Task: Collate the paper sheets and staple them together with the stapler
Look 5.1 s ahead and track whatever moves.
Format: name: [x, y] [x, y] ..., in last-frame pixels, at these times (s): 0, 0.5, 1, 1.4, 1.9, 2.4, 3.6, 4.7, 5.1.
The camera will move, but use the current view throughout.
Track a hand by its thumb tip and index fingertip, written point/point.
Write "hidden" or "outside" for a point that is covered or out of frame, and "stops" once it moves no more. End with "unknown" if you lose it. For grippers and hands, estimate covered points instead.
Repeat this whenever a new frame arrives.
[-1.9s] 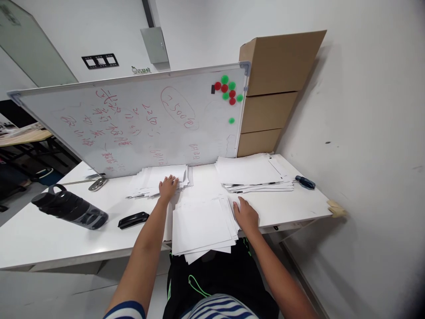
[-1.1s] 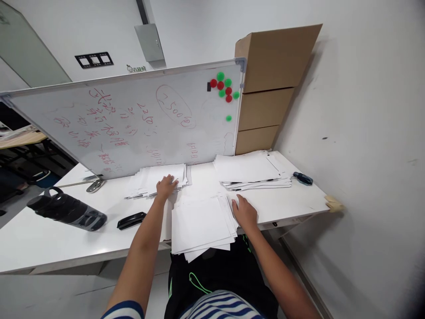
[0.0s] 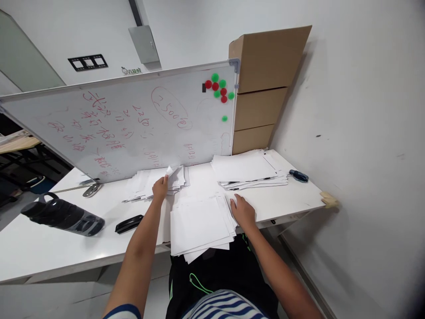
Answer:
black stapler: [129, 223] [129, 223] [129, 223] [129, 223] [129, 223] [129, 223] [129, 223] [135, 223] [147, 232]
paper sheets with printed boxes: [164, 179] [203, 219] [194, 223] [197, 228] [200, 232] [200, 229] [193, 212] [206, 227] [187, 235]
left hand: [167, 176]/[169, 182] [172, 208]/[177, 221] [162, 221]/[166, 236] [164, 222]/[170, 234] [166, 225]/[175, 234] [173, 226]/[178, 224] [175, 222]/[176, 218] [138, 225]/[135, 215] [147, 236]/[146, 224]
right hand: [233, 200]/[235, 195] [235, 219]/[232, 197] [225, 227]/[224, 227] [226, 227]/[227, 235] [229, 227]/[231, 237] [230, 228]/[230, 234] [214, 213]/[212, 206] [230, 224]/[230, 221] [211, 226]/[209, 224]

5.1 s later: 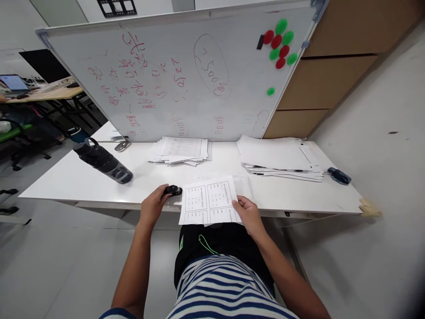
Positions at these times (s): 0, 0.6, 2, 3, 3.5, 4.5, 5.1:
black stapler: [171, 191] [173, 193] [165, 196] [171, 194] [172, 193] [160, 189] [160, 189]
paper sheets with printed boxes: [209, 201] [207, 200] [196, 201] [212, 185] [219, 188] [219, 197] [219, 197]
left hand: [170, 194]/[169, 184] [171, 196]/[172, 186] [191, 175]/[185, 171] [162, 190]/[166, 196] [161, 190]/[166, 195] [169, 171]/[167, 171] [200, 156]/[195, 152]
right hand: [233, 199]/[230, 197] [229, 197]/[225, 193] [211, 199]/[209, 192] [231, 186]/[228, 183] [238, 188]/[234, 186] [259, 187]/[259, 183] [260, 186]/[259, 185]

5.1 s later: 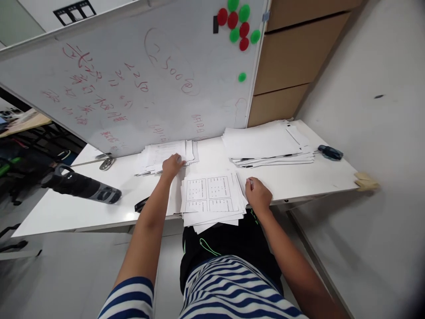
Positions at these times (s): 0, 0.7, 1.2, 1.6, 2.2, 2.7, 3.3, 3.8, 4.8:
black stapler: [141, 205] [141, 205] [141, 205] [141, 205] [141, 205] [141, 205] [141, 205] [152, 201] [163, 206]
paper sheets with text and oval stamp: [167, 153] [169, 155] [188, 174] [197, 212] [192, 202] [198, 206] [196, 205] [197, 211] [180, 216]
left hand: [187, 160]/[182, 156] [180, 157]/[179, 156] [175, 174]/[175, 173] [166, 192]/[166, 186] [178, 204]/[179, 194] [186, 200]/[183, 190] [185, 201]/[181, 190] [159, 202]/[148, 192] [167, 208]/[164, 202]
right hand: [251, 181]/[251, 179] [251, 181]/[251, 180] [243, 186]/[245, 176] [217, 257]/[219, 210] [222, 198]/[220, 190] [223, 202]/[225, 194] [222, 207]/[224, 198] [221, 213]/[222, 203] [203, 216]/[203, 206]

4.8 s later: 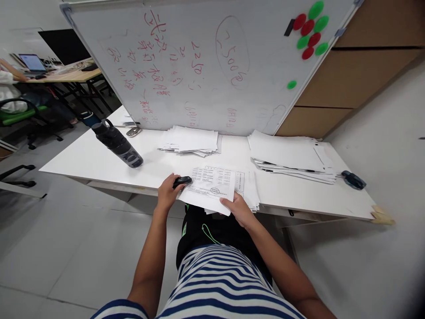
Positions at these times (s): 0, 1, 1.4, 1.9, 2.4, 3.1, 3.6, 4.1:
paper sheets with text and oval stamp: [209, 188] [203, 188] [204, 186] [206, 186] [208, 183] [219, 182] [226, 183] [224, 181]
left hand: [183, 184]/[181, 178] [186, 183]/[184, 178] [191, 163]/[189, 164] [193, 166]/[189, 164] [179, 174]/[181, 175] stops
right hand: [220, 198]/[219, 191] [217, 193]/[216, 185] [223, 186]/[223, 180] [219, 194]/[219, 184] [228, 184]/[224, 187] [243, 186]/[240, 192] [251, 189]/[256, 182] [265, 184]/[269, 178]

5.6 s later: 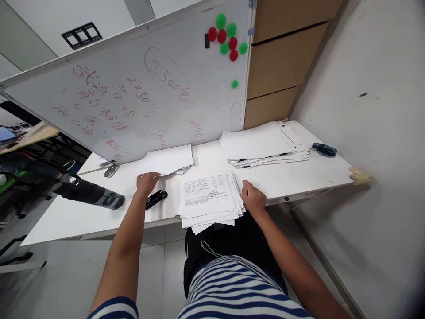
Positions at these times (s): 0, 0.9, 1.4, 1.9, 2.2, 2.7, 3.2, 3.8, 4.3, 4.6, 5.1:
blank white paper sheets: [170, 159] [176, 158] [177, 159] [177, 158] [178, 159] [186, 165] [194, 161] [200, 157] [206, 154] [199, 152] [180, 180]
left hand: [158, 177]/[160, 176] [168, 171]/[161, 163] [169, 170]/[164, 165] [164, 170]/[164, 168] [164, 170]/[164, 168] [169, 166]/[164, 168] [182, 163]/[176, 165] [195, 164]/[176, 160] [202, 161]/[183, 156] [192, 160]/[184, 155] [170, 199]/[159, 189]
right hand: [245, 186]/[243, 182] [245, 185]/[243, 182] [245, 185]/[243, 182] [246, 185]/[243, 181] [246, 185]/[243, 181] [245, 185]/[243, 182] [246, 185]/[243, 181] [245, 186]/[242, 182] [246, 185]/[242, 181] [246, 185]/[242, 181] [227, 183]/[228, 165]

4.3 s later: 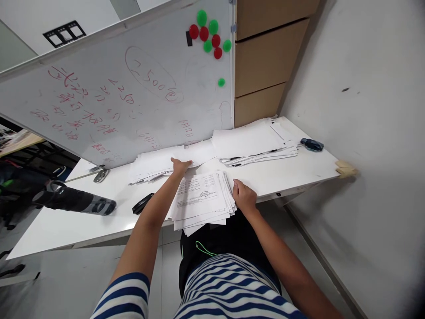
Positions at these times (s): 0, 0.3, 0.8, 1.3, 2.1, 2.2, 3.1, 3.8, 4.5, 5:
black stapler: [143, 204] [143, 204] [143, 204] [143, 204] [143, 204] [143, 204] [142, 215] [130, 223] [130, 220] [135, 217]
blank white paper sheets: [197, 154] [190, 153] [169, 182] [187, 196] [192, 198] [193, 198] [196, 208] [174, 208] stops
left hand: [193, 161]/[174, 157] [182, 161]/[174, 157] [158, 203]/[146, 193] [176, 214]/[170, 205] [176, 206]/[176, 202] [176, 206]/[176, 203] [158, 209]/[155, 203] [155, 215]/[155, 208] [155, 189]/[157, 188] [159, 192]/[160, 190]
right hand: [237, 184]/[234, 180] [237, 184]/[234, 180] [215, 183]/[218, 164] [208, 184]/[210, 175] [211, 194]/[214, 192] [211, 195]/[216, 194] [212, 201]/[213, 194] [186, 200]/[188, 195] [178, 202]/[179, 197] [182, 206]/[180, 202]

